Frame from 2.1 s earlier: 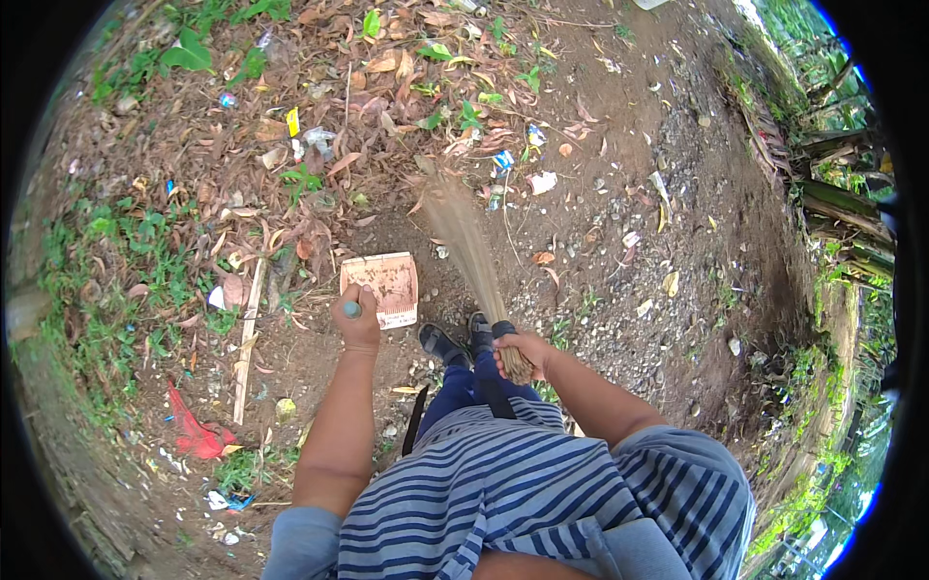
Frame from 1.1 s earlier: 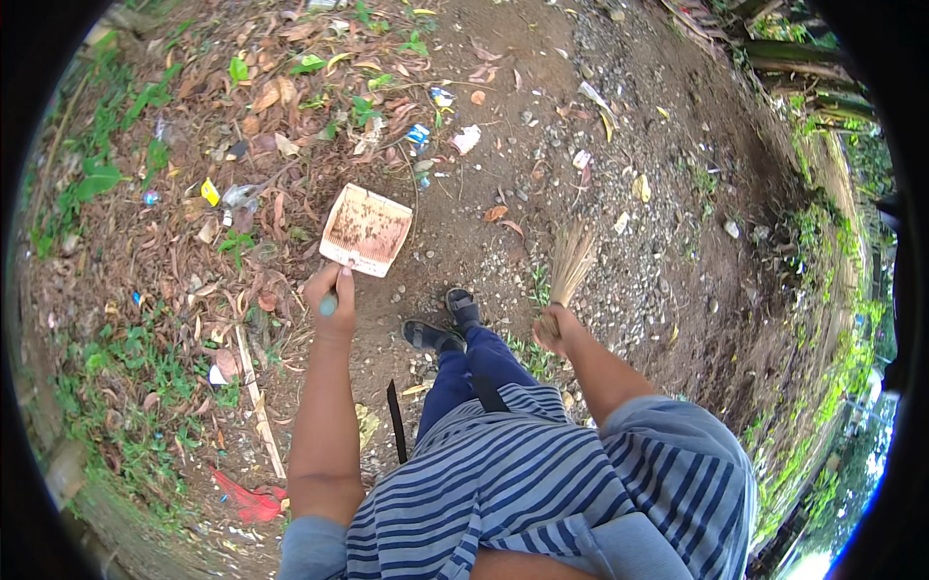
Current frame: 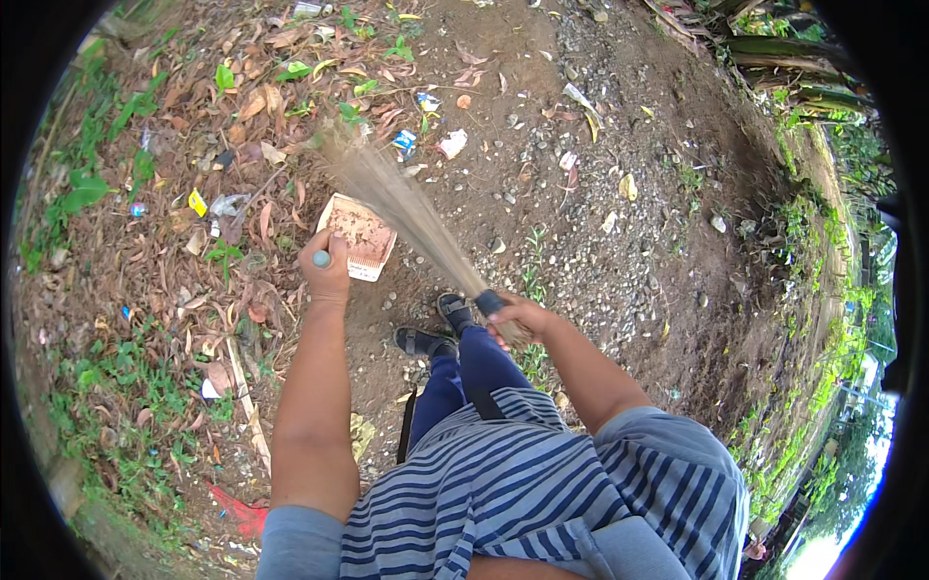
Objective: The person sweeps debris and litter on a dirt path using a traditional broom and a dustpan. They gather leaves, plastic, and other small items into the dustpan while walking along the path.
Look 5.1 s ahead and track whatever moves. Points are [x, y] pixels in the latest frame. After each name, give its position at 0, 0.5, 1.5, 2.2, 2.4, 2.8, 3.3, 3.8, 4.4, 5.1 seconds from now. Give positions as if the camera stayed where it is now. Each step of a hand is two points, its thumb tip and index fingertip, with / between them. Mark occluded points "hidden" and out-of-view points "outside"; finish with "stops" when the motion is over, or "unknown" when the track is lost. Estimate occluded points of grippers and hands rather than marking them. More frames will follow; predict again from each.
stick broom: [428, 239] [467, 213] [574, 211] [564, 182] [548, 167] [555, 165] [538, 140] [455, 111] [510, 123] [654, 178]
long-handled dustpan: [359, 238] [369, 228] [535, 157] [549, 148] [544, 146] [534, 136] [464, 138] [440, 138] [504, 115] [621, 116]
broad yellow leaf: [627, 187] [627, 187] [627, 187] [627, 187] [627, 187] [627, 187] [627, 187] [627, 187] [627, 187] [639, 151]
left hand: [338, 235]/[331, 252] [334, 237]/[331, 256] [505, 153]/[496, 165] [528, 147]/[522, 154] [529, 144]/[521, 152] [515, 142]/[506, 153] [429, 171]/[421, 190] [410, 172]/[404, 192] [467, 109]/[458, 125] [604, 100]/[596, 106]
right hand: [496, 317]/[486, 305] [462, 246]/[461, 255] [569, 253]/[564, 260] [556, 221]/[552, 228] [582, 232]/[571, 228] [546, 197]/[544, 205] [519, 172]/[516, 181] [513, 169]/[503, 173] [571, 192]/[562, 182] [643, 205]/[640, 210]

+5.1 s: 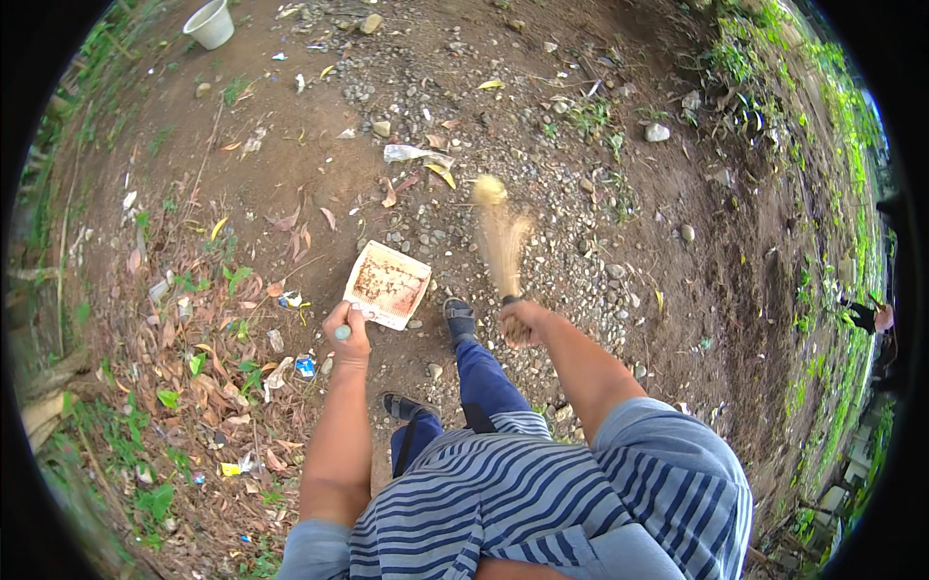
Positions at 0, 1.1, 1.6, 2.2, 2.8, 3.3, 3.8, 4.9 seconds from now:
stick broom: [504, 261] [498, 154] [430, 208] [375, 260] [288, 353] [224, 379] [314, 275] [352, 153]
long-handled dustpan: [388, 286] [387, 260] [361, 264] [293, 360] [255, 397] [247, 408] [238, 395] [219, 211]
broad yellow leaf: [489, 190] [368, 177] [297, 220] [289, 236] stops
clear plastic wrapper: [406, 152] [406, 152] [338, 211] [296, 250] [296, 250] [191, 313] [183, 330] [183, 330]
left hand: [351, 306]/[351, 320] [362, 271]/[359, 285] [355, 272]/[353, 286] [257, 395]/[268, 404] [249, 417]/[254, 428] [240, 413]/[246, 425] [244, 410]/[249, 422] [203, 256]/[207, 271]
right hand: [504, 318]/[506, 323] [512, 211]/[514, 213] [492, 248]/[496, 249] [429, 309]/[434, 300] [353, 382]/[358, 377] [274, 391]/[282, 388] [308, 303]/[313, 307] [373, 202]/[380, 201]

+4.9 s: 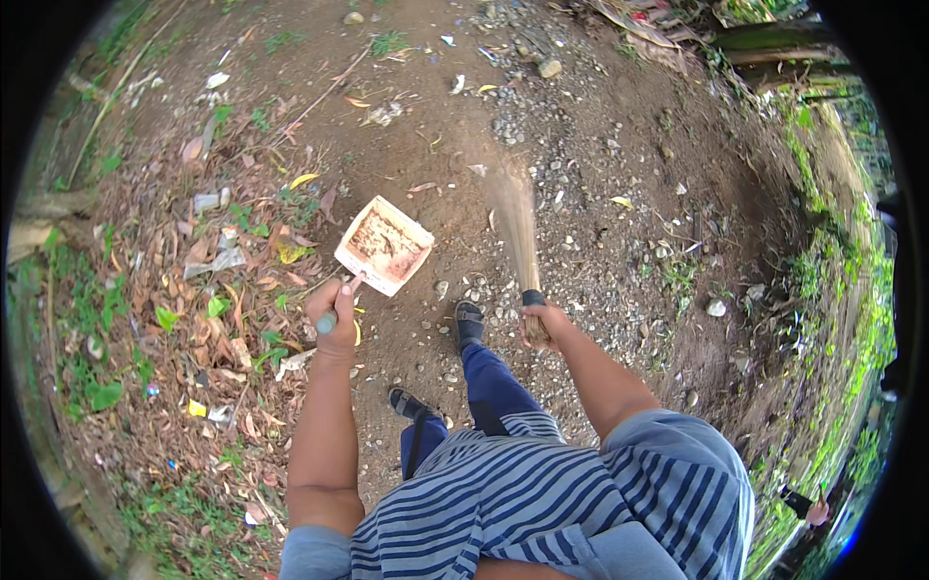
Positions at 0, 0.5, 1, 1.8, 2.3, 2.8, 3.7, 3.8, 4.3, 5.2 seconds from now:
stick broom: [521, 244] [474, 242] [460, 211] [328, 190] [635, 199] [565, 184] [529, 72] [512, 79] [476, 112] [306, 155]
long-handled dustpan: [385, 246] [395, 218] [398, 207] [384, 184] [463, 113] [485, 103] [405, 113] [398, 109] [368, 113] [306, 174]
left hand: [344, 289]/[340, 306] [350, 240]/[345, 256] [370, 226]/[364, 240] [321, 193]/[319, 212] [383, 103]/[381, 122] [425, 74]/[422, 84] [324, 115]/[328, 124] [314, 122]/[320, 131] [296, 129]/[300, 142] [272, 191]/[278, 203]
right hand: [521, 309]/[520, 304] [521, 310]/[516, 303] [503, 270]/[502, 272] [417, 248]/[409, 236] [607, 240]/[611, 245] [588, 243]/[586, 246] [549, 121]/[549, 122] [508, 112]/[511, 118] [504, 159]/[504, 165] [339, 173]/[346, 179]

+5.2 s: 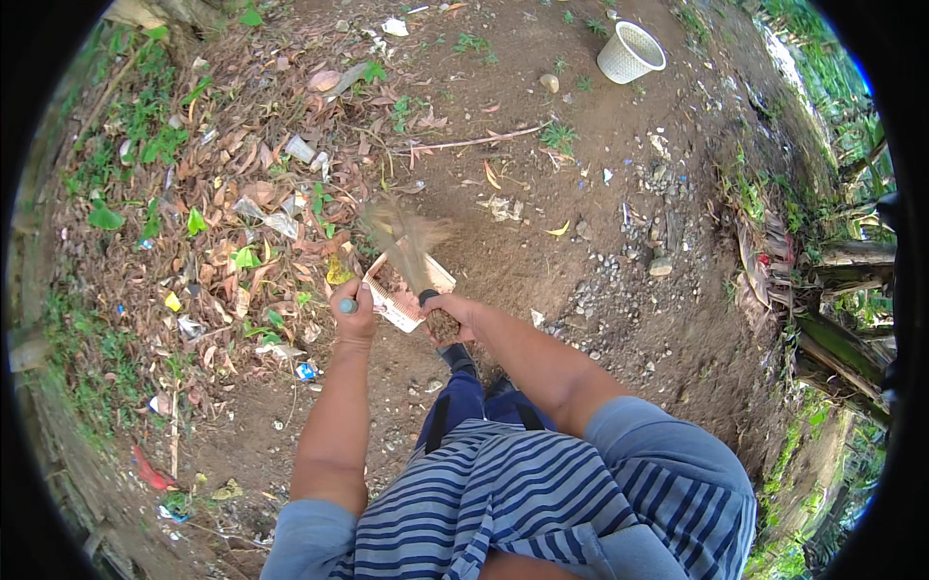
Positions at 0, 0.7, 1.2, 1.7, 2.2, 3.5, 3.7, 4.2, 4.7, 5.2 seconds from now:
stick broom: [412, 261] [562, 218] [524, 146] [459, 135] [556, 227] [544, 132] [453, 133] [434, 169] [393, 175] [516, 141]
long-handled dustpan: [401, 293] [436, 190] [454, 163] [464, 156] [467, 169] [465, 146] [452, 147] [425, 153] [378, 181] [416, 128]
long thin twig: [472, 141] [472, 141] [480, 138] hidden hidden [343, 85] stops
left hand: [361, 283]/[359, 300] [368, 202]/[374, 216] [392, 155]/[394, 169] [394, 145]/[396, 160] [401, 149]/[400, 164] [396, 141]/[397, 153] [393, 148]/[399, 159] [380, 165]/[380, 181] [301, 217]/[303, 238] [344, 140]/[343, 164]
right hand: [428, 309]/[430, 317] [543, 243]/[539, 251] [566, 219]/[559, 213] [498, 189]/[494, 194] [528, 257]/[527, 264] [520, 167]/[521, 173] [476, 180]/[474, 184] [461, 211]/[462, 219] [408, 219]/[410, 227] [529, 210]/[531, 207]

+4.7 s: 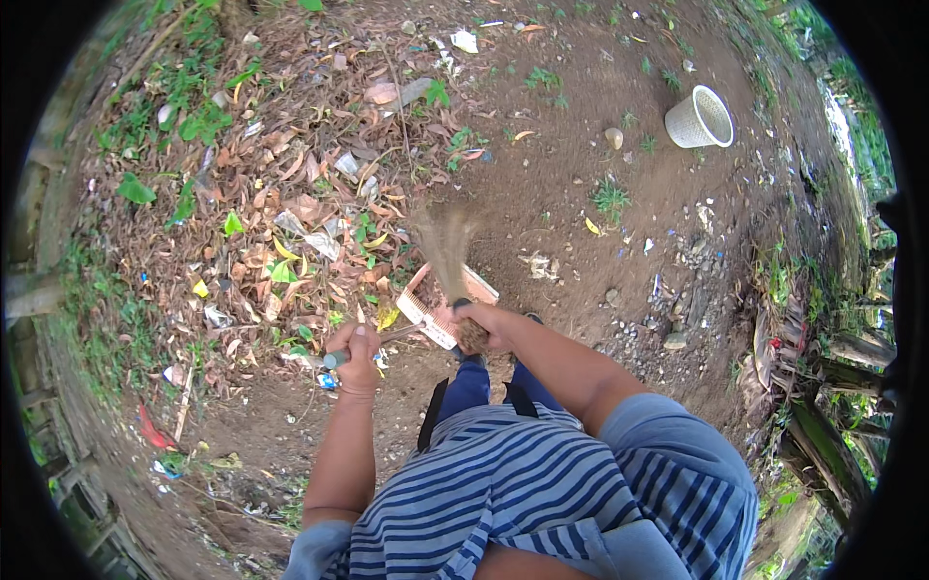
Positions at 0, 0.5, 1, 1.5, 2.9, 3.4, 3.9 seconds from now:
stick broom: [449, 264] [573, 238] [508, 198] [529, 163] [623, 170] [658, 141] [677, 80]
long-handled dustpan: [438, 302] [484, 255] [516, 187] [508, 166] [521, 192] [534, 161] [614, 64]
left hand: [361, 327]/[362, 348] [410, 259]/[406, 283] [483, 179]/[473, 195] [472, 167]/[466, 182] [439, 137]/[439, 147] [480, 66]/[478, 71] outside
right hand: [457, 315]/[457, 320] [569, 317]/[571, 308] [552, 271]/[550, 268] [523, 213]/[524, 218] [631, 259]/[632, 258] [664, 205]/[664, 218] [696, 138]/[691, 146]

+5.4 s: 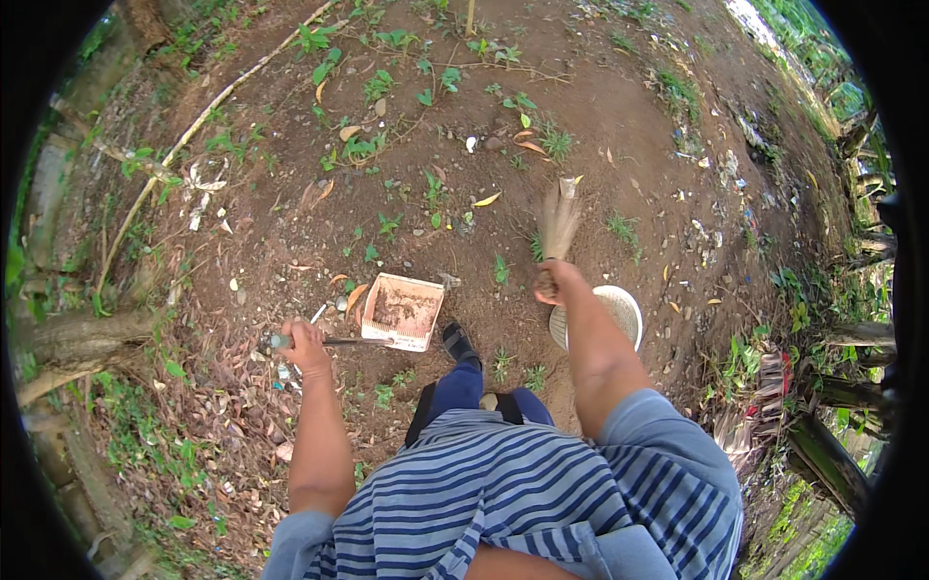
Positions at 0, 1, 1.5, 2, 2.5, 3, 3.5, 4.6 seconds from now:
stick broom: [556, 235] [471, 140] [502, 134] [506, 125] [492, 111] [494, 121] [490, 153] [337, 335]
long-handled dustpan: [402, 312] [385, 159] [414, 133] [418, 129] [411, 122] [398, 120] [344, 187] [329, 385]
left hand: [297, 318]/[299, 330] [289, 167]/[292, 181] [368, 131]/[366, 142] [386, 122]/[381, 131] [379, 128]/[374, 136] [370, 132]/[368, 140] [273, 246]/[281, 256] [320, 424]/[330, 430]
right hand: [537, 269]/[539, 275] [511, 191]/[513, 193] [538, 173]/[539, 179] [528, 156]/[532, 164] [498, 141]/[507, 150] [506, 156]/[513, 161] [499, 199]/[505, 205] [365, 357]/[376, 358]

